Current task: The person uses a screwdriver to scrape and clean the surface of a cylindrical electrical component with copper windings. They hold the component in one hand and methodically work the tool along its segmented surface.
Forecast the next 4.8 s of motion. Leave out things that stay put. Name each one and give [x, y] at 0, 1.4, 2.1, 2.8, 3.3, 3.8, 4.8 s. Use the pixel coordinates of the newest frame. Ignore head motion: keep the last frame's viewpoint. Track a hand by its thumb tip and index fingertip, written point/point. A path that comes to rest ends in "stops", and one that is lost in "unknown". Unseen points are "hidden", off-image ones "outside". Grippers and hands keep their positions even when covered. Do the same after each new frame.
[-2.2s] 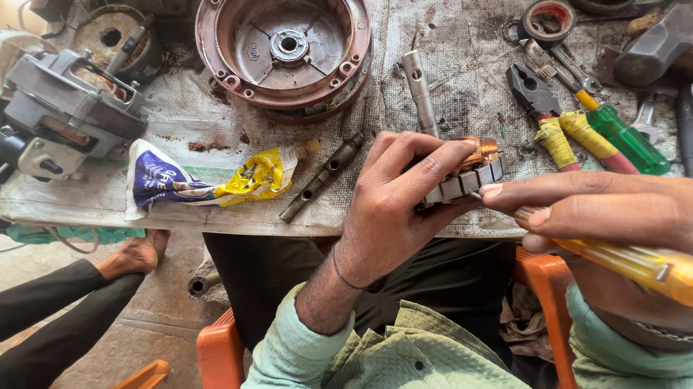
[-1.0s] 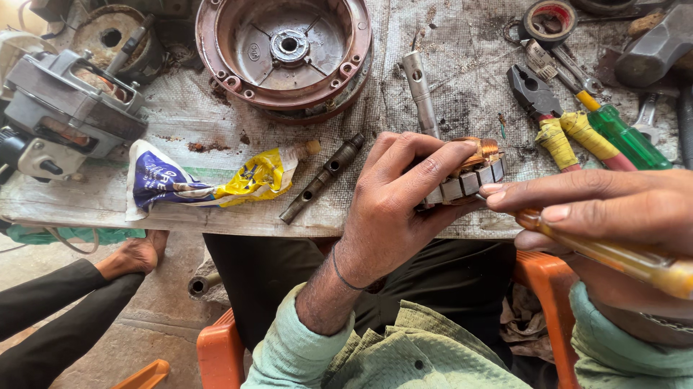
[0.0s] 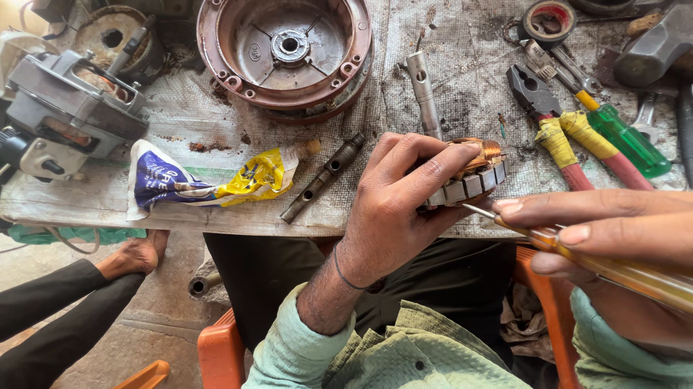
yellow tester screwdriver: [596, 261] [585, 270] [555, 285] [572, 256] [596, 222] [591, 264] [615, 328]
left hand: [466, 210]/[471, 148] [467, 210]/[473, 148] [466, 214]/[481, 155] [471, 205]/[477, 143] [476, 200]/[471, 144] [477, 206]/[476, 152] [470, 208]/[475, 155]
right hand: [588, 243]/[578, 214] [565, 237]/[532, 223] [507, 259]/[513, 227] [513, 237]/[521, 199] [545, 226]/[564, 193] [524, 252]/[523, 209] [523, 296]/[486, 264]

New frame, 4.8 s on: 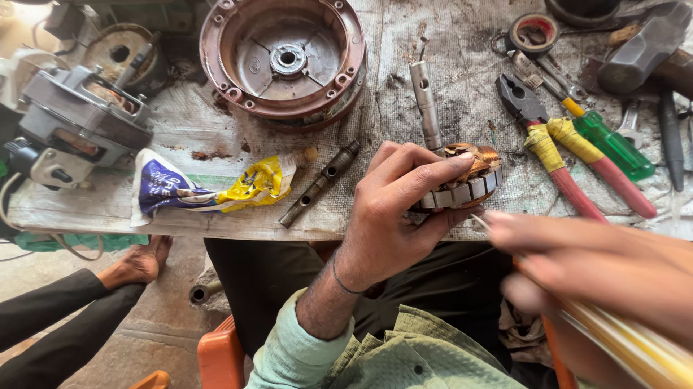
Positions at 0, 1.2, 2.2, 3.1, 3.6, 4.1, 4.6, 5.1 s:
copper-wound stator with metal shaft: [457, 179] [452, 176] [457, 173] [464, 179] [470, 184] [470, 185] [467, 180] [465, 179]
yellow tester screwdriver: [601, 324] [594, 218] [617, 162] [596, 255] [584, 288] [547, 281] [533, 267] [591, 223]
left hand: [464, 212]/[466, 160] [471, 210]/[453, 149] [460, 198]/[453, 149] [472, 208]/[469, 151] [477, 219]/[484, 166] [476, 218]/[485, 164] [479, 211]/[475, 156] [491, 214]/[477, 153]
right hand: [514, 296]/[477, 264] [549, 224]/[559, 193] [589, 176]/[593, 164] [549, 254]/[566, 218] [524, 264]/[528, 235] [507, 254]/[482, 205] [519, 266]/[503, 215] [531, 218]/[519, 188]

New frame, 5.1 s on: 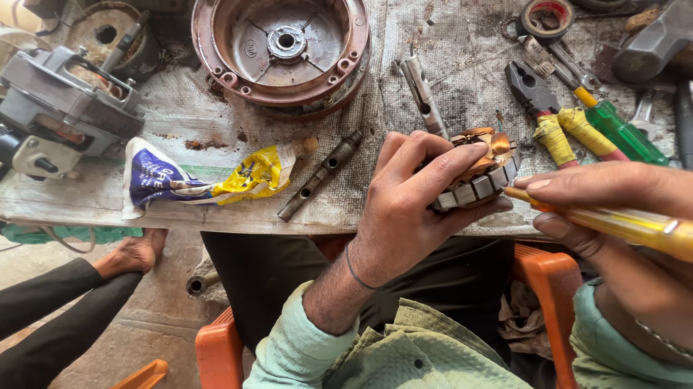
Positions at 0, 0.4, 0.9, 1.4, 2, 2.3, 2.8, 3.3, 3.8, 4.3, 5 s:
yellow tester screwdriver: [601, 218] [601, 212] [608, 252] [620, 247] [600, 239] [617, 250] [607, 244] [600, 251] [610, 214] [585, 246] [574, 243]
left hand: [496, 208]/[484, 144] [486, 201]/[477, 149] [481, 199]/[475, 151] [484, 198]/[472, 151] [483, 202]/[472, 151] [481, 202]/[473, 152] [481, 204]/[474, 151] [481, 203]/[474, 149] [483, 202]/[476, 148] [478, 201]/[474, 149] [481, 205]/[479, 143]
right hand: [538, 212]/[526, 182] [549, 212]/[543, 188] [537, 237]/[547, 206] [574, 238]/[589, 211] [545, 232]/[552, 198] [540, 227]/[553, 187] [540, 250]/[559, 211] [533, 259]/[548, 209] [560, 213]/[548, 191] [531, 257]/[534, 214] [508, 255]/[501, 203]

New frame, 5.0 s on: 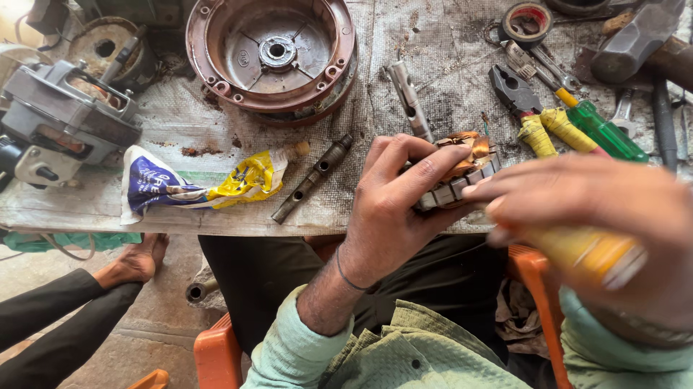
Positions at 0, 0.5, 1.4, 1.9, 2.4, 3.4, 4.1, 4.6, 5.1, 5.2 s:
yellow tester screwdriver: [558, 238] [507, 272] [541, 214] [552, 209] [545, 199] [515, 220] [582, 169] [498, 226] [555, 199] [586, 201]
left hand: [471, 205]/[466, 143] [467, 208]/[464, 153] [461, 194]/[460, 140] [458, 195]/[461, 140] [455, 192]/[463, 135] [449, 193]/[462, 133] [466, 194]/[466, 132] [461, 194]/[462, 137] [467, 193]/[463, 136] [471, 193]/[465, 138]
right hand: [496, 251]/[487, 201] [480, 259]/[481, 219] [505, 211]/[495, 177] [494, 202]/[496, 178] [488, 197]/[498, 167] [477, 209]/[492, 173] [528, 176]/[524, 154] [473, 200]/[475, 164] [501, 192]/[517, 158] [526, 184]/[541, 154]

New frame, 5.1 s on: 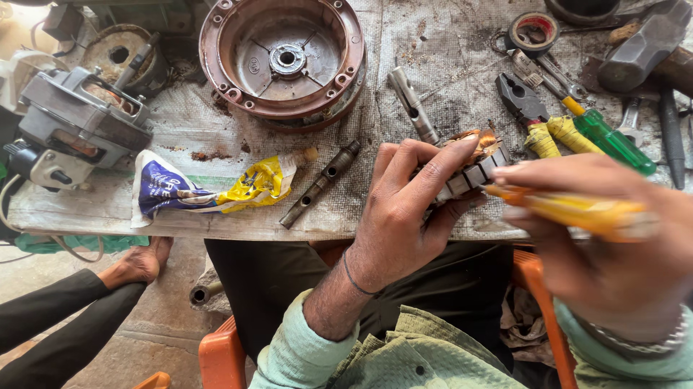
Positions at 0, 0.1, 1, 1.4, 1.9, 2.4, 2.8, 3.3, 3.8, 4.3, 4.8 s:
yellow tester screwdriver: [563, 207] [594, 210] [589, 206] [488, 255] [476, 252] [498, 227] [537, 208] [476, 222] [557, 187] [502, 231] [630, 118]
left hand: [473, 199]/[470, 143] [477, 200]/[472, 145] [476, 202]/[474, 145] [456, 204]/[471, 150] [463, 205]/[475, 153] [461, 204]/[471, 144] [460, 203]/[473, 145] [445, 203]/[466, 145] [473, 202]/[474, 141] [458, 203]/[472, 146] [465, 199]/[451, 126]
right hand: [508, 200]/[525, 166] [533, 192]/[549, 162] [541, 200]/[530, 170] [479, 238]/[483, 204] [486, 222]/[475, 198] [496, 220]/[485, 186] [491, 204]/[500, 176] [475, 221]/[467, 186] [503, 196]/[510, 173] [488, 217]/[488, 191] [571, 123]/[588, 101]

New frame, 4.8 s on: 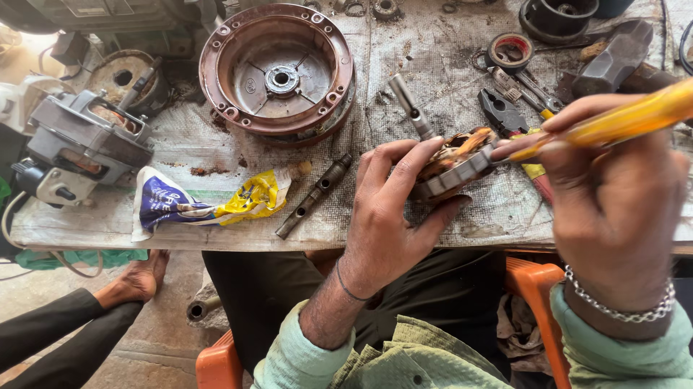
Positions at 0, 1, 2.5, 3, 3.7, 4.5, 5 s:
copper-wound stator with metal shaft: [456, 165] [451, 180] [463, 186] [459, 183] [456, 185] stops
yellow tester screwdriver: [601, 128] [592, 208] [561, 272] [549, 254] [546, 260] [601, 239] [585, 241]
left hand: [455, 207]/[437, 139] [468, 206]/[460, 157] [480, 222]/[479, 168] [474, 217]/[469, 161] [472, 215]/[462, 166] [474, 213]/[458, 163] [470, 215]/[455, 163]
right hand: [548, 133]/[563, 113] [545, 213]/[550, 180] [544, 265]/[524, 223] [495, 236]/[515, 206] [517, 254]/[521, 219] [572, 243]/[586, 215] [548, 245]/[555, 216]

